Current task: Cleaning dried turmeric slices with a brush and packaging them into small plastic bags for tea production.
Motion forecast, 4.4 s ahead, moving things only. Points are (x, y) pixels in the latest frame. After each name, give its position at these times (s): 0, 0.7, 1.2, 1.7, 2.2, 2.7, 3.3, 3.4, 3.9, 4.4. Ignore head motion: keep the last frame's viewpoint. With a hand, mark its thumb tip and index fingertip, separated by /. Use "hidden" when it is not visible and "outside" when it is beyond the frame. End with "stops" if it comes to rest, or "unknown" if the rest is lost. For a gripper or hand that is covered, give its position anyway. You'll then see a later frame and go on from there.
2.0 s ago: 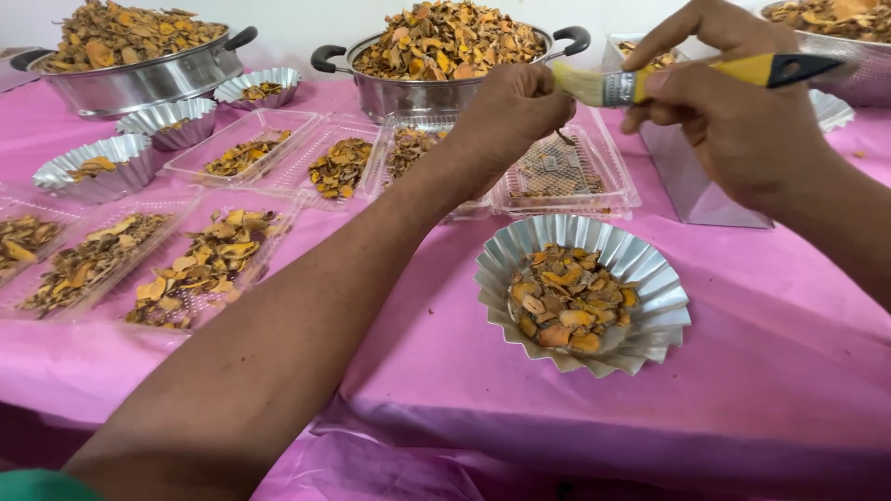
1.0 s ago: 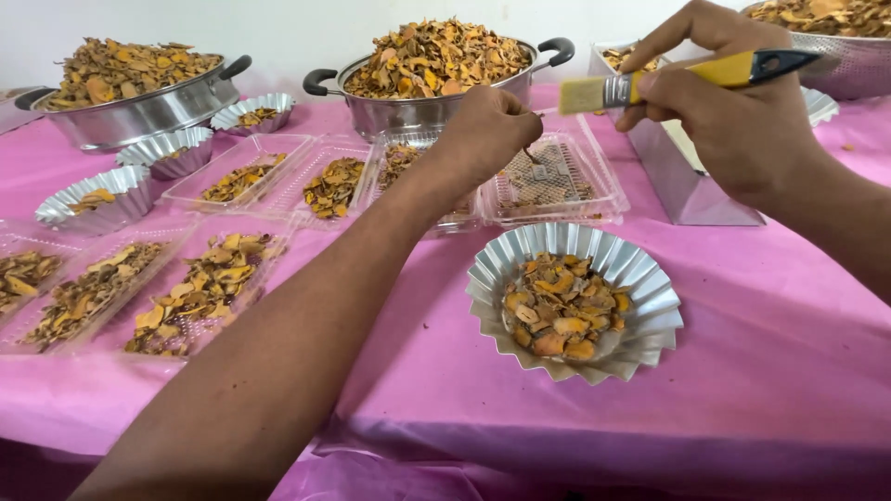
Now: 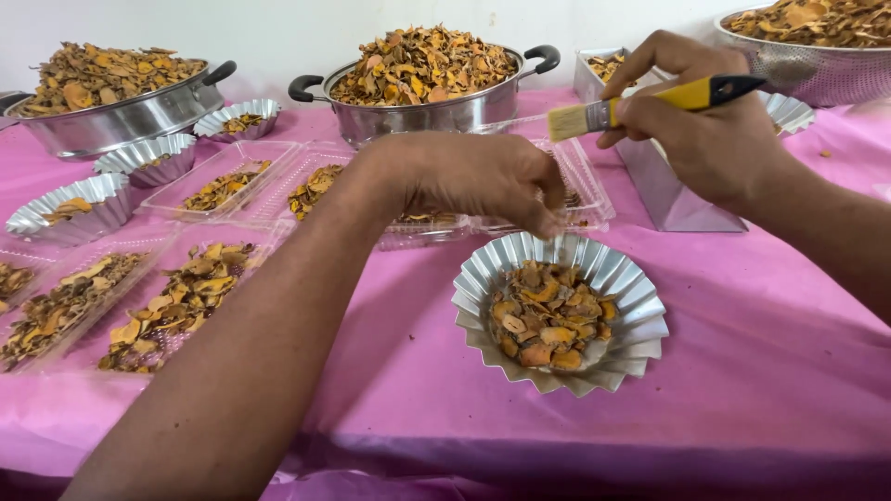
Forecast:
yellow-handled paintbrush: (654, 103) (565, 105) (571, 116) (574, 118) (604, 138) (609, 138) (673, 50) (628, 127) (688, 53) (632, 122)
small dried turmeric slice: hidden hidden hidden hidden hidden hidden (506, 138) (498, 135) (508, 119) (507, 111)
left hand: (552, 231)/(556, 222) (461, 197)/(463, 158) (472, 223)/(467, 151) (493, 194)/(487, 194) (490, 228)/(506, 214) (494, 221)/(505, 216) (496, 130)/(504, 123) (490, 126)/(490, 117) (503, 110)/(508, 100) (497, 112)/(508, 100)
right hand: (616, 108)/(609, 102) (548, 132)/(532, 134) (560, 133)/(573, 157) (556, 135)/(563, 157) (586, 154)/(604, 174) (585, 157)/(599, 175) (625, 56)/(630, 105) (577, 121)/(565, 127) (645, 32)/(627, 35) (593, 125)/(577, 135)

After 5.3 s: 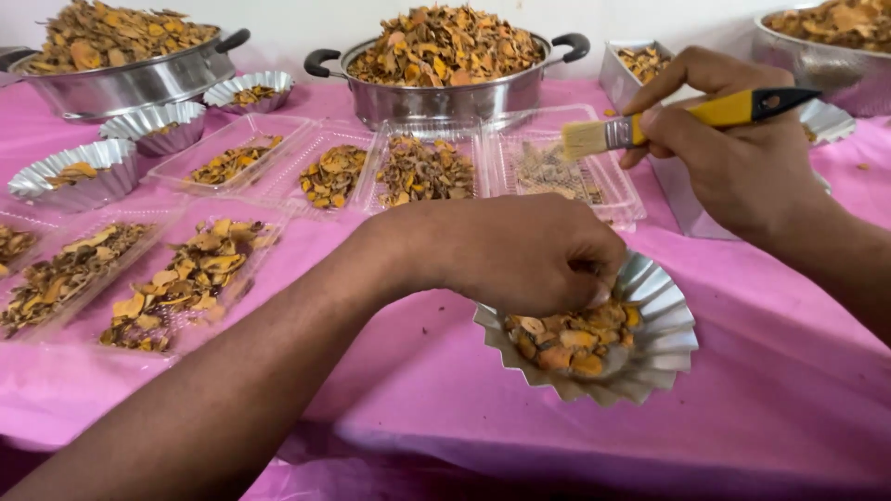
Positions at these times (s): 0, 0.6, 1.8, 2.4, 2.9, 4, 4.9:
yellow-handled paintbrush: (686, 118) (606, 162) (530, 164) stops
small clear plastic bag: hidden (733, 130) (733, 130) (729, 125) (745, 23) (584, 66) (537, 86)
left hand: (583, 285)/(565, 302) (591, 185)/(557, 197) (548, 207)/(526, 223) (548, 208)/(524, 219) (586, 143)/(558, 180) (549, 74)/(543, 119) (559, 110)/(518, 143)
right hand: (642, 118)/(627, 114) (588, 180)/(580, 138) (627, 68)/(608, 63) (712, 52)/(730, 112) (778, 9)/(764, 23) (635, 56)/(657, 12) (618, 128)/(592, 136)

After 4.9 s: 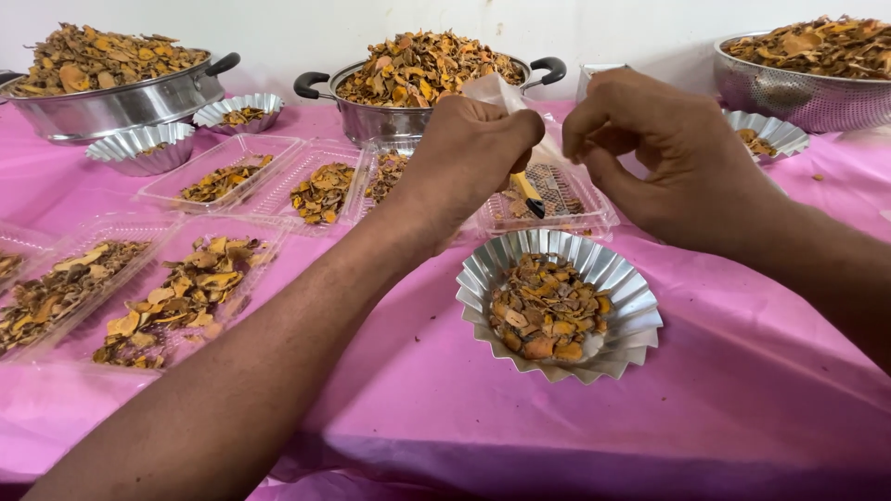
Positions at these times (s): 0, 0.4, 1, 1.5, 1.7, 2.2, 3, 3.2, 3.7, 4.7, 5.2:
small clear plastic bag: (518, 114) (544, 118) (565, 139) (533, 113) (569, 94) (585, 75) (597, 102) (599, 114) (593, 87) (568, 186) (555, 177)
left hand: (539, 132)/(503, 162) (572, 124)/(533, 169) (566, 166)/(522, 176) (592, 137)/(563, 190) (502, 76)/(515, 98) (475, 62)/(491, 48) (517, 58)/(525, 63) (520, 80)/(526, 88) (491, 109)/(473, 110) (610, 259)/(545, 177) (611, 208)/(553, 155)
right hand: (593, 148)/(570, 155) (575, 162)/(575, 147) (609, 117)/(579, 133) (580, 141)/(556, 124) (631, 85)/(617, 54) (671, 86)/(634, 48) (640, 113)/(603, 90) (645, 125)/(603, 96) (686, 95)/(631, 45) (597, 178)/(558, 164) (596, 173)/(553, 152)

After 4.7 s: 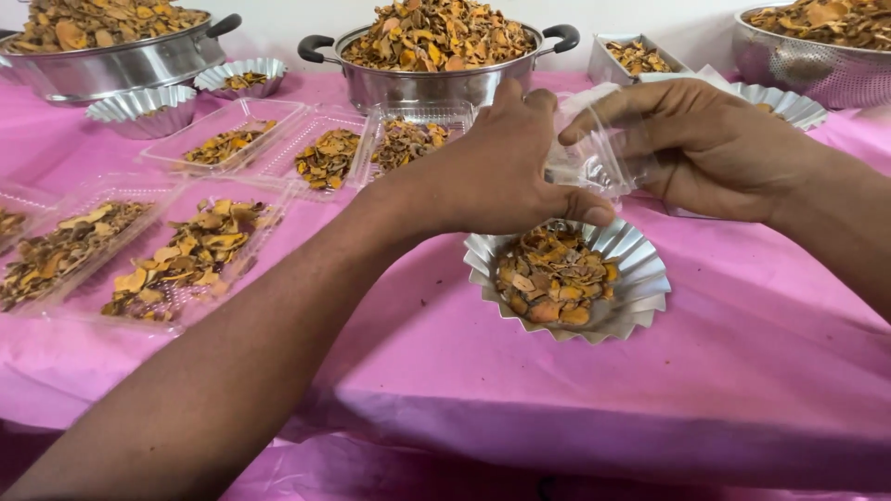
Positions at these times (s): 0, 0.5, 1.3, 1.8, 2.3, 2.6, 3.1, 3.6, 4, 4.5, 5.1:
small clear plastic bag: (585, 150) (569, 143) (587, 116) (498, 153) (474, 154) (482, 164) (502, 187) (515, 181) (503, 187) (508, 192) (494, 168)
handful of dried turmeric slices: hidden hidden hidden (570, 258) (575, 248) (612, 202) (563, 153) (518, 175) (505, 181) (519, 179) (502, 164)
left hand: (624, 227)/(558, 145) (627, 176)/(568, 121) (659, 135)/(576, 102) (539, 191)/(472, 151) (553, 172)/(470, 147) (547, 205)/(474, 179) (588, 215)/(518, 216) (587, 230)/(506, 197) (569, 225)/(496, 187) (583, 221)/(508, 177) (564, 198)/(486, 156)
right hand: (612, 147)/(572, 132) (612, 140)/(568, 117) (635, 121)/(588, 81) (616, 220)/(584, 209) (573, 268)/(541, 244) (611, 213)/(578, 196) (565, 142)/(656, 193) (575, 138)/(563, 147) (590, 327)/(570, 285) (591, 335)/(532, 258) (558, 299)/(505, 246)

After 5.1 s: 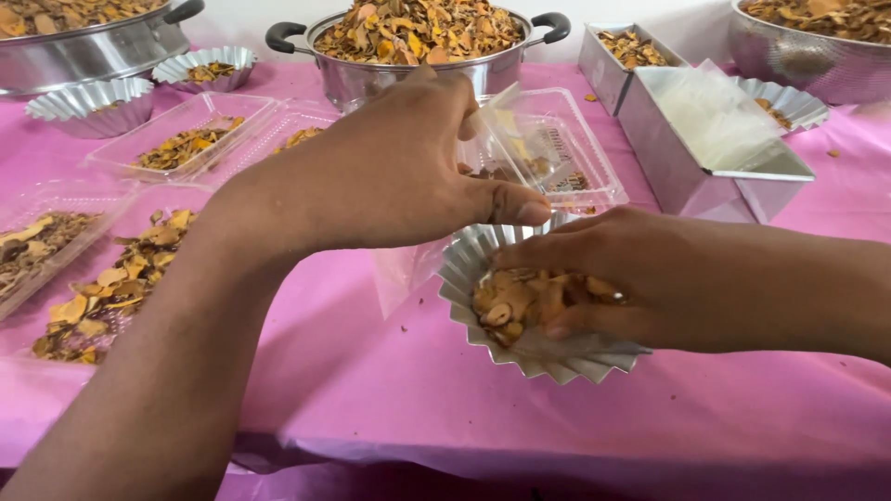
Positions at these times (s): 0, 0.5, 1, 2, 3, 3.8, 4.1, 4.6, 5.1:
small clear plastic bag: (476, 178) (468, 189) (495, 198) (473, 163) (465, 147) (483, 167) (473, 168) (479, 182) (472, 179)
handful of dried turmeric slices: (484, 173) (470, 189) hidden hidden hidden hidden hidden hidden hidden
handful of dried turmeric slices: (571, 292) (603, 231) (551, 178) (495, 148) (480, 135) hidden hidden hidden hidden
handful of dried turmeric slices: hidden hidden (536, 292) (536, 292) (606, 191) (512, 138) (490, 152) (502, 171) (496, 167)
left hand: (555, 214)/(467, 163) (533, 237)/(459, 95) (563, 254)/(477, 229) (543, 208)/(474, 150) (548, 184)/(471, 152) (555, 213)/(454, 190) (547, 210)/(473, 162) (528, 245)/(479, 194) (527, 233)/(470, 178)
right hand: (548, 318)/(490, 257) (595, 245)/(560, 232) (544, 137)/(519, 162) (628, 129)/(580, 127) (615, 227)/(554, 185) (520, 134)/(527, 118) (617, 115)/(576, 88) (588, 312)/(551, 288) (491, 318)/(545, 345)

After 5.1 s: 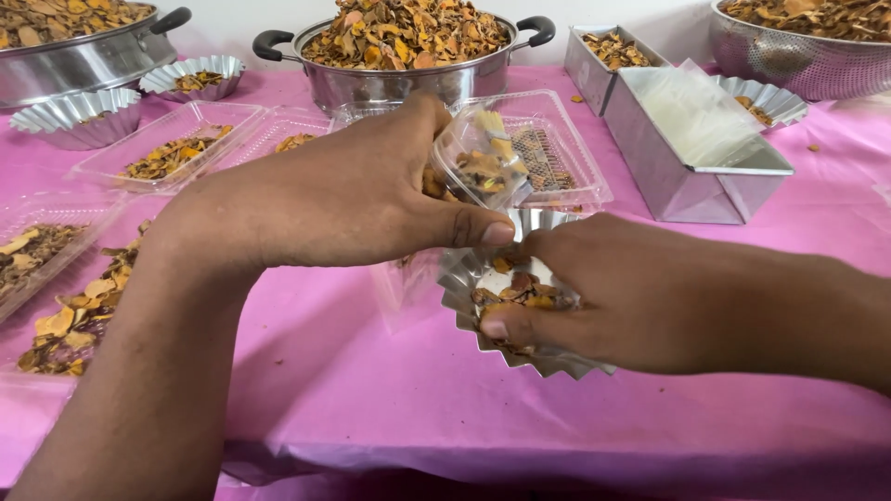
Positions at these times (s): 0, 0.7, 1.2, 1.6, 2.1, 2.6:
small clear plastic bag: (459, 184) (455, 181) (458, 181) (467, 184) (477, 178) (451, 150)
handful of dried turmeric slices: (518, 299) (514, 313) (535, 273) (533, 135) (490, 149) (468, 123)
left hand: (515, 235)/(458, 182) (514, 225)/(440, 187) (518, 230)/(463, 183) (530, 235)/(491, 178) (547, 220)/(479, 177) (518, 153)/(471, 124)
right hand: (482, 320)/(537, 346) (492, 341)/(494, 354) (530, 293)/(524, 278) (535, 145)/(512, 135) (487, 153)/(496, 147) (611, 218)/(614, 217)

